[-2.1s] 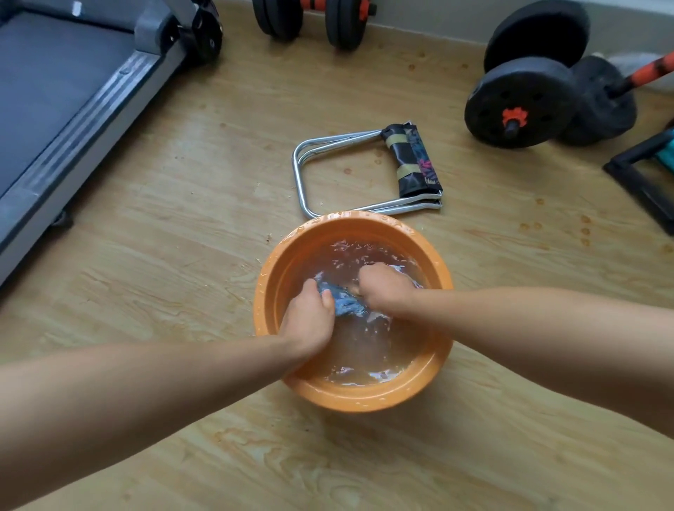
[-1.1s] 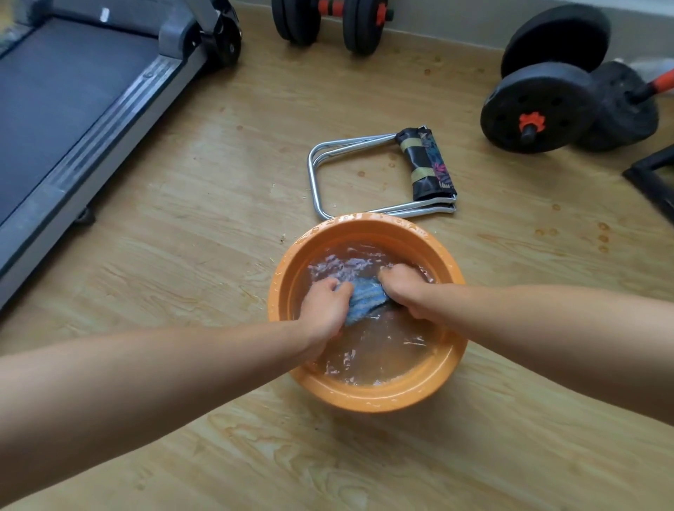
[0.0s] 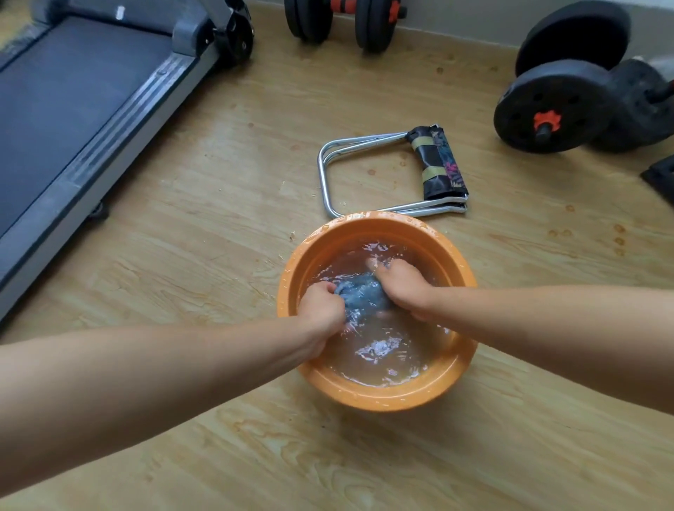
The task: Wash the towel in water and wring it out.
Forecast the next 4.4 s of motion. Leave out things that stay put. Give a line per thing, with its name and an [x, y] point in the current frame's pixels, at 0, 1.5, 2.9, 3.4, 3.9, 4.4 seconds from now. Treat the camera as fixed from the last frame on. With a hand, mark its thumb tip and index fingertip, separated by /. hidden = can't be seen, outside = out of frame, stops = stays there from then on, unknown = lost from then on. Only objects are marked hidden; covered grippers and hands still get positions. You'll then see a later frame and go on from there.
left hand: [334, 301]/[345, 293] [368, 317]/[376, 308] [334, 312]/[333, 298] [364, 315]/[370, 303] [328, 284]/[331, 291] [362, 294]/[350, 286]
right hand: [370, 257]/[377, 281] [362, 274]/[369, 293] [381, 252]/[382, 275] [360, 269]/[364, 278] [371, 252]/[376, 282] [369, 286]/[387, 272]

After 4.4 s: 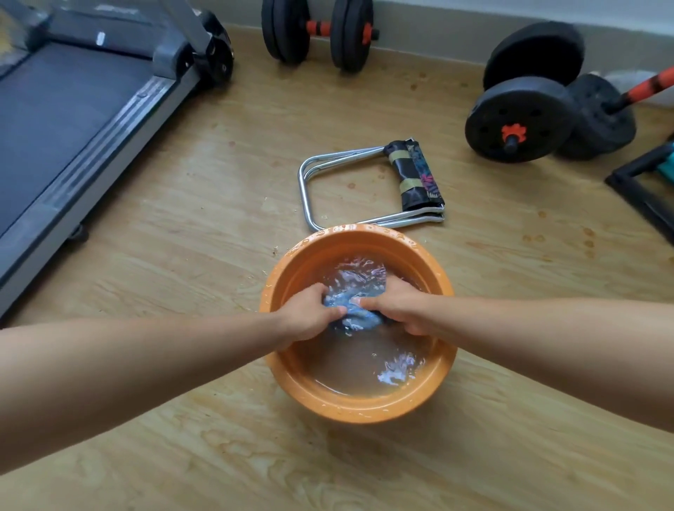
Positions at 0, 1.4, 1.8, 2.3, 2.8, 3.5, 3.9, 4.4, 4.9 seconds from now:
small blue-gray striped towel: [356, 310] [352, 311] [337, 324] [354, 297] [356, 301] [355, 313] [349, 305] [362, 323] [354, 311]
left hand: [344, 305]/[333, 298] [365, 327]/[336, 322] [338, 293]/[330, 305] [315, 276]/[317, 289] [327, 279]/[324, 289] [347, 287]/[363, 300] [327, 292]/[333, 303] [356, 299]/[367, 312] [332, 297]/[346, 298]
right hand: [351, 298]/[369, 283] [344, 306]/[351, 311] [337, 313]/[341, 308] [393, 303]/[378, 284] [385, 288]/[387, 276] [346, 277]/[350, 282] [351, 280]/[354, 293] [347, 278]/[352, 288] [347, 281]/[358, 294]

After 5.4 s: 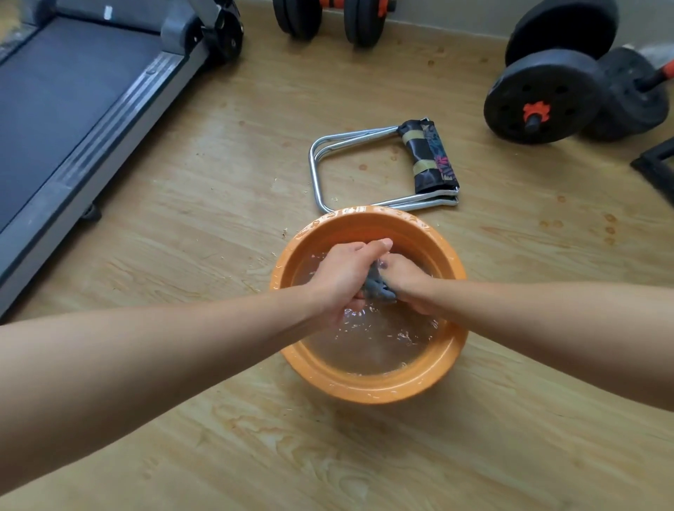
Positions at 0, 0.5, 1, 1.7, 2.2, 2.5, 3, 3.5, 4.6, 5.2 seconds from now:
small blue-gray striped towel: [377, 284] [359, 255] [321, 245] [338, 226] [375, 241] [392, 256] [397, 279] [375, 250] [396, 259] [386, 250]
left hand: [385, 249]/[381, 264] [370, 229]/[362, 228] [316, 202]/[308, 193] [336, 184]/[335, 188] [349, 235]/[348, 234] [354, 244]/[361, 230] [331, 230]/[329, 232] [330, 235]/[334, 233] stops
right hand: [370, 269]/[366, 281] [345, 289]/[343, 281] [375, 314]/[359, 298] [344, 262]/[340, 259] [364, 204]/[346, 229] [371, 234]/[363, 235] [358, 223]/[375, 242] [369, 215]/[360, 233] [351, 196]/[373, 221] [348, 221]/[357, 228]

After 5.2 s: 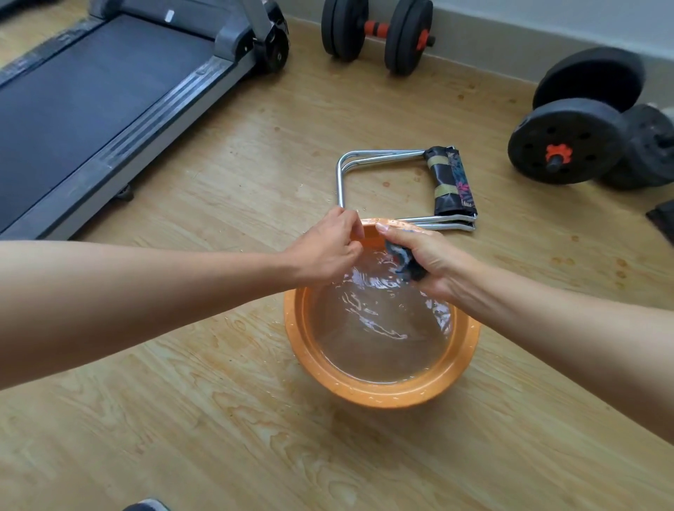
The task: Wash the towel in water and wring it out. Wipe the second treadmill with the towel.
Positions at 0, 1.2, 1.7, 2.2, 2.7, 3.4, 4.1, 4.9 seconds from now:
small blue-gray striped towel: [404, 261] [412, 265] [440, 197] hidden hidden hidden hidden hidden
left hand: [355, 240]/[361, 237] [357, 249]/[362, 248] [362, 252]/[372, 243] [331, 282]/[334, 265] unknown
right hand: [372, 228]/[378, 237] [374, 219]/[401, 236] [389, 226]/[399, 255] [387, 205]/[392, 225] unknown

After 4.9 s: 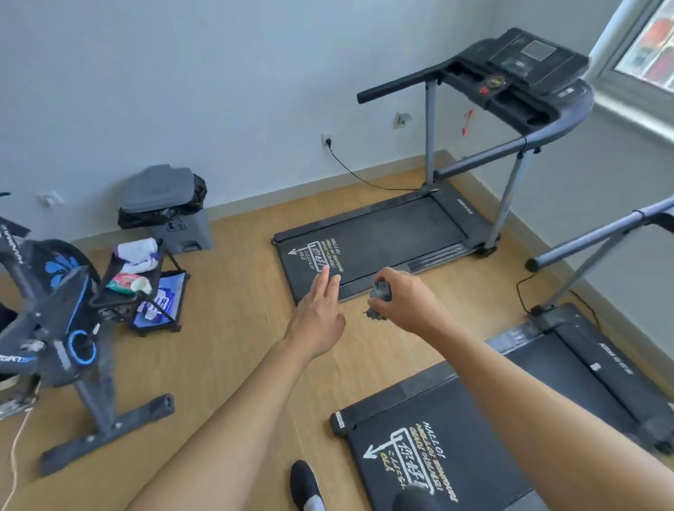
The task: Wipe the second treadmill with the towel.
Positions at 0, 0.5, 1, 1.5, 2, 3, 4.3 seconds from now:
small blue-gray striped towel: [379, 296] [385, 180] [391, 113] [415, 64] [439, 49] [447, 48] [456, 38]
left hand: [337, 307]/[331, 268] [357, 205]/[359, 178] [373, 130]/[379, 114] [408, 70]/[417, 63] [438, 49]/[440, 46] [449, 33]/[455, 42] [449, 39]/[451, 28]
right hand: [372, 296]/[378, 283] [377, 187]/[386, 174] [385, 113]/[393, 107] [410, 66]/[420, 54] [449, 58]/[452, 49] [456, 44]/[446, 57] [465, 45]/[474, 37]

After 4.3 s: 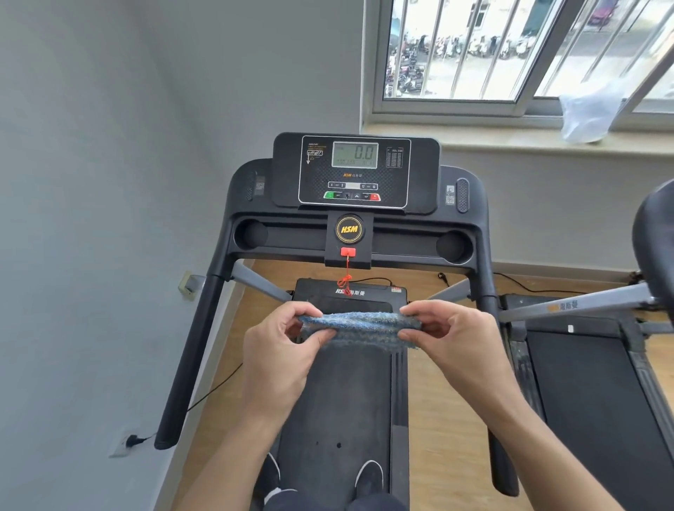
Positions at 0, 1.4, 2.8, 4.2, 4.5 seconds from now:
small blue-gray striped towel: [358, 330] [377, 338] [341, 351] [365, 389] [364, 383]
left hand: [334, 332]/[322, 317] [342, 342]/[339, 310] [325, 339]/[344, 340] [352, 366]/[351, 354] [340, 348]/[337, 342]
right hand: [400, 335]/[402, 311] [410, 344]/[416, 299] [345, 368]/[340, 335] [370, 379]/[371, 368] [373, 373]/[369, 364]

